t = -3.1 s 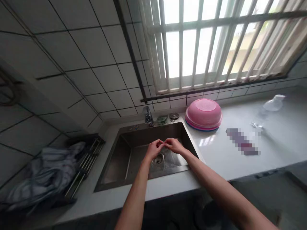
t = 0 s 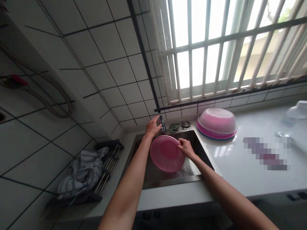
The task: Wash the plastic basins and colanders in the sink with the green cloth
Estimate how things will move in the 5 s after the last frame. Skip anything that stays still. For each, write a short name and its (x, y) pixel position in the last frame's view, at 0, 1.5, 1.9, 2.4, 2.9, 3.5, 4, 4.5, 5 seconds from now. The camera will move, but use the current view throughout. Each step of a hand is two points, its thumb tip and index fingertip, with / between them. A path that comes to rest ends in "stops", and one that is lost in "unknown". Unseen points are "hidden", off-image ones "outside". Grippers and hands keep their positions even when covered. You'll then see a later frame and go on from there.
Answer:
pink plastic colander: (167, 153) (170, 151) (169, 155) (170, 152) (173, 158) (174, 161) (172, 159) (164, 160) (171, 157)
left hand: (160, 124)/(160, 116) (158, 153)/(158, 144) (155, 153)/(157, 147) (157, 157)/(157, 152) (160, 156)/(159, 148) (161, 161)/(161, 155) (161, 163)/(161, 163) (148, 148)/(145, 158) (160, 130)/(161, 119)
right hand: (178, 146)/(181, 147) (184, 146)/(180, 143) (181, 150)/(179, 143) (179, 145)/(180, 142) (182, 145)/(179, 142) (182, 148)/(181, 149) (182, 151)/(187, 142) (178, 156)/(175, 154) (182, 148)/(177, 142)

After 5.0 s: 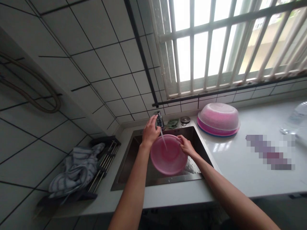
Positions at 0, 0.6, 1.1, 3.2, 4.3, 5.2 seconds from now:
pink plastic colander: (169, 155) (171, 151) (170, 156) (173, 156) (175, 148) (176, 145)
green cloth: (173, 123) (173, 123) (172, 124) (180, 151) (174, 143) (172, 146)
left hand: (157, 126)/(158, 115) (157, 137)/(154, 125) (159, 155)/(160, 149) (164, 150)/(164, 149) (164, 148)/(164, 145) (166, 149)/(166, 143)
right hand: (181, 145)/(176, 139) (183, 142)/(176, 137) (174, 127)/(173, 125) (176, 142)/(178, 146) (175, 135)/(173, 141) (171, 146)/(171, 146)

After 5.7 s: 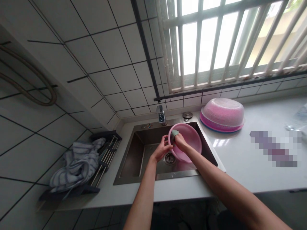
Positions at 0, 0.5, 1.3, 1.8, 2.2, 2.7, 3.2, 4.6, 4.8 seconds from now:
left hand: (173, 146)/(170, 136) (169, 137)/(172, 136) (168, 137)/(169, 136) (167, 136)/(173, 137) (167, 136)/(172, 136) (167, 137)/(172, 137) (172, 142)/(170, 135) (177, 150)/(172, 134) (177, 150)/(172, 134)
right hand: (172, 136)/(171, 136) (172, 138)/(170, 137) (170, 139)/(168, 138) (170, 138)/(169, 137) (170, 139)/(168, 137) (169, 140)/(168, 139) (174, 137)/(173, 135) (176, 134)/(176, 134) (177, 133)/(177, 134)

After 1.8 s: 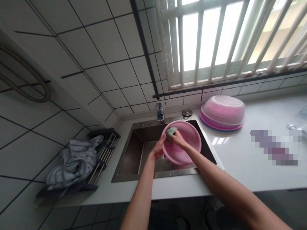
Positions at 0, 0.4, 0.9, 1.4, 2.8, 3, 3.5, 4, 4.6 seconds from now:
green cloth: (171, 133) (170, 135) (170, 135) (174, 132) (175, 132) (174, 132) (168, 141) hidden hidden
left hand: (166, 134)/(172, 135) (165, 134)/(171, 134) (165, 135)/(170, 135) (171, 140)/(169, 134) (175, 148)/(171, 132) (176, 149)/(170, 132) (166, 135)/(171, 138) (163, 135)/(172, 140) (166, 135)/(173, 138)
right hand: (168, 137)/(167, 136) (168, 137)/(167, 135) (167, 139)/(166, 137) (172, 135)/(172, 133) (175, 132)/(175, 132) (176, 131)/(176, 132) (168, 142)/(166, 141) unknown

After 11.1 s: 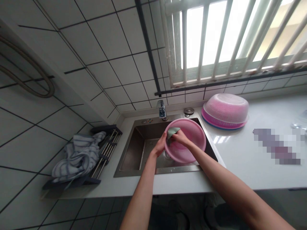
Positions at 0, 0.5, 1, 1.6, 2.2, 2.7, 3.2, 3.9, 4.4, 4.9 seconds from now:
pink plastic colander: (185, 141) (185, 141) (184, 141) (184, 142) (179, 146) (181, 139) (182, 141) (183, 141) (181, 141) (184, 141)
green cloth: (172, 133) (174, 130) (176, 128) (174, 132) (170, 137) (167, 142) (170, 138) (172, 132) (168, 145) (175, 129)
left hand: (166, 132)/(172, 131) (167, 133)/(171, 131) (168, 133)/(171, 130) (168, 133)/(170, 130) (165, 133)/(166, 136) (165, 132)/(171, 136) (164, 131)/(173, 136) (166, 132)/(172, 132) (163, 130)/(171, 133) (167, 132)/(174, 134)
right hand: (172, 136)/(171, 136) (173, 133)/(172, 133) (174, 128)/(173, 130) (171, 134)/(171, 135) (170, 140)/(167, 139) (170, 147)/(168, 146) unknown

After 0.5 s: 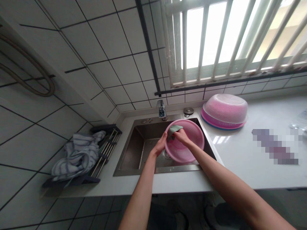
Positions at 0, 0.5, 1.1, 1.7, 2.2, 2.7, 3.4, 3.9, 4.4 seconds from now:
pink plastic colander: (184, 141) (184, 141) (183, 142) (179, 145) (180, 139) (181, 141) (182, 141) (180, 140) (183, 141)
green cloth: (174, 130) (176, 128) (173, 132) (169, 136) (167, 142) (169, 138) (172, 132) (167, 144) (175, 129)
left hand: (166, 132)/(171, 131) (168, 133)/(171, 130) (168, 133)/(169, 130) (165, 132)/(166, 135) (164, 132)/(170, 136) (163, 131)/(172, 135) (166, 131)/(172, 132) (162, 130)/(171, 133) (166, 131)/(174, 133)
right hand: (172, 133)/(171, 133) (173, 128)/(172, 130) (171, 134)/(171, 135) (170, 140)/(167, 138) (169, 147)/(167, 145) unknown

